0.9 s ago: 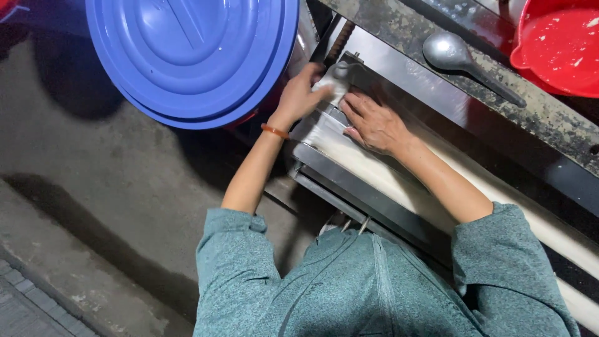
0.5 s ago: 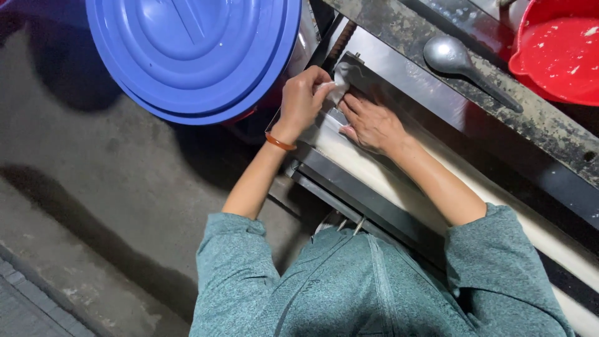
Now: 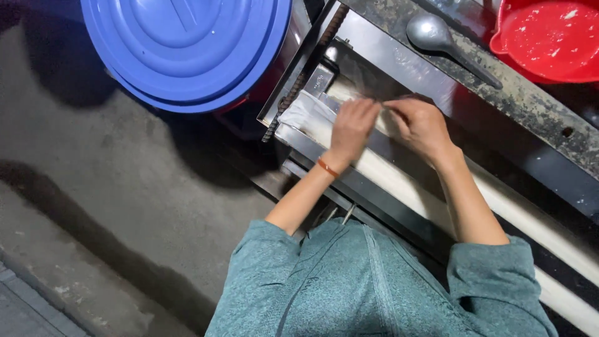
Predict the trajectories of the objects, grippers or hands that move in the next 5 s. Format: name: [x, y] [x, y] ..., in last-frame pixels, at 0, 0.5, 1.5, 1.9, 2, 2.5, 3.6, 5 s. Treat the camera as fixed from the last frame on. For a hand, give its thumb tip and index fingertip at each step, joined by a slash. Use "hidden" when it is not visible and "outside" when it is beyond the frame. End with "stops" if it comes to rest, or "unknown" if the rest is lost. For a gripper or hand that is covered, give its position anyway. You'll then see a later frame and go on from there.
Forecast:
long white cloth liner: [477, 176] [464, 166] stops
long white cloth liner: [407, 192] [377, 179] [437, 216] [448, 221] [447, 219] [436, 206] [476, 236] outside
left hand: [376, 116]/[379, 109] [301, 121]/[289, 103] [349, 167]/[353, 158] [287, 122]/[292, 113] [282, 127]/[289, 115] [281, 131]/[290, 120] [363, 165]/[360, 149] outside
right hand: [388, 114]/[385, 107] [309, 147]/[302, 130] [373, 173]/[369, 159] [331, 150]/[329, 142] [315, 131]/[314, 129] [302, 112]/[307, 119] [396, 219]/[405, 200] outside

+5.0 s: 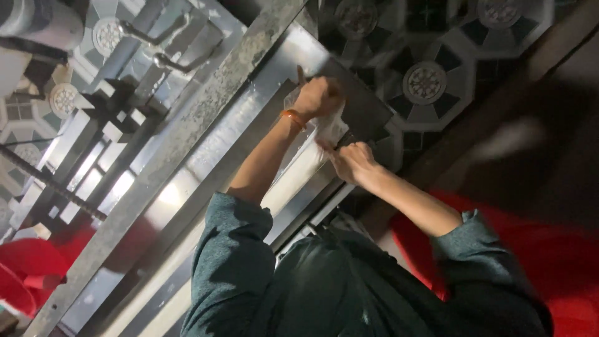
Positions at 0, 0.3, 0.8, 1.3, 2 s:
long white cloth liner: [183, 229] [183, 229] [183, 229] [246, 184] [260, 169]
long white cloth liner: [285, 187] [279, 195] [263, 211] [234, 227] [234, 227]
left hand: [345, 96]/[345, 94] [352, 108]/[346, 100] [349, 131]/[351, 115] [296, 128]/[291, 113] [295, 95]/[298, 91]
right hand: [348, 157]/[327, 138] [326, 156]/[333, 156] [342, 154]/[344, 154] [337, 150]/[316, 133] [305, 123]/[310, 120]

